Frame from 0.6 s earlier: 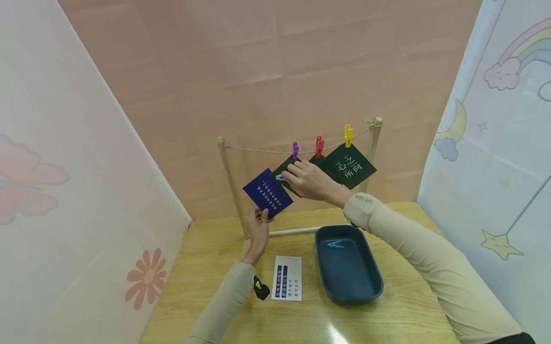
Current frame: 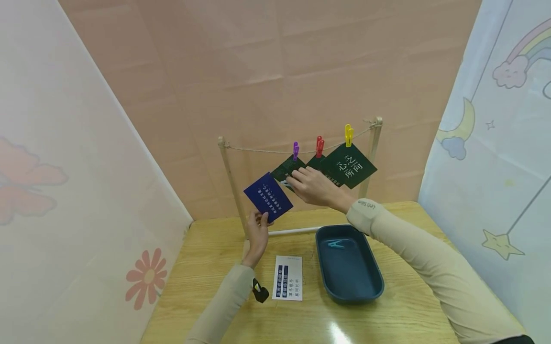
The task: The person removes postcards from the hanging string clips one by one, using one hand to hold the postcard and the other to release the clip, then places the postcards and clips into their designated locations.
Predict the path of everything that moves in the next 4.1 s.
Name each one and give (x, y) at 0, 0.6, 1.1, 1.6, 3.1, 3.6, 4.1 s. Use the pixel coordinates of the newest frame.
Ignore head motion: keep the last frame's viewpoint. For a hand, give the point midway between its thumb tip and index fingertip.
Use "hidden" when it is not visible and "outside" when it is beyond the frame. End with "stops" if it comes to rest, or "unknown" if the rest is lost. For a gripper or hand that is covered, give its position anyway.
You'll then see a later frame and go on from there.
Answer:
navy blue postcard: (269, 198) (270, 203) (271, 209) (275, 218) (283, 239) (286, 249) (286, 261)
gray clothespin: (286, 183) (293, 191) (296, 198) (300, 204) (318, 224) (321, 230) (326, 238)
left hand: (269, 214) (270, 219) (270, 225) (272, 232) (276, 253) (278, 262) (278, 272)
right hand: (292, 184) (298, 193) (301, 200) (306, 206) (324, 227) (327, 234) (334, 241)

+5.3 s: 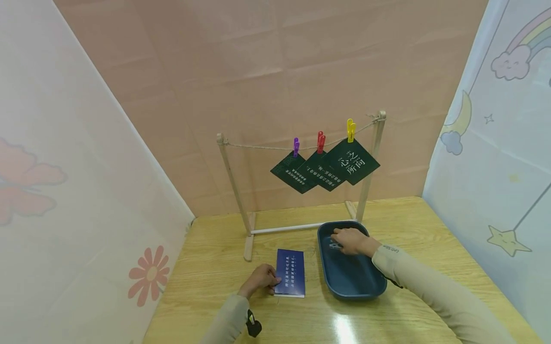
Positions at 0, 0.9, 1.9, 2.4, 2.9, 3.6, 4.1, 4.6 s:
left hand: (283, 285) (278, 286) (279, 273) (281, 256) (283, 245) (288, 242) (290, 239) (289, 236)
right hand: (343, 249) (347, 254) (347, 255) (346, 239) (340, 229) (336, 224) (333, 214) (332, 203)

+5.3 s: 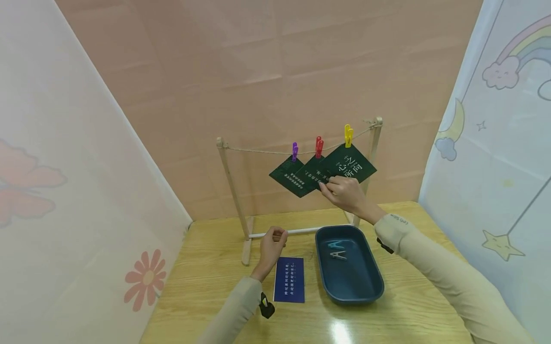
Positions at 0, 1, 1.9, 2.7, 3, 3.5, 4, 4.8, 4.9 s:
left hand: (291, 235) (294, 229) (297, 217) (299, 207) (299, 199) (301, 197) (299, 196) stops
right hand: (329, 190) (317, 177) (294, 151) (295, 149) (296, 149) (296, 150) (296, 149) (297, 155) (297, 155)

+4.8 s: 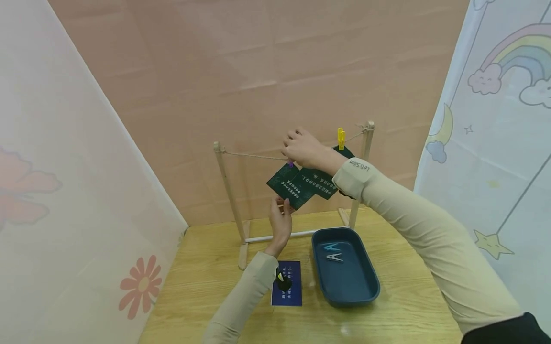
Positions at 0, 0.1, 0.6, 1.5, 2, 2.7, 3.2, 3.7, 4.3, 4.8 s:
purple clothespin: (290, 164) (290, 164) (290, 164) (291, 162) (291, 159) (292, 153) (294, 153) (295, 155) stops

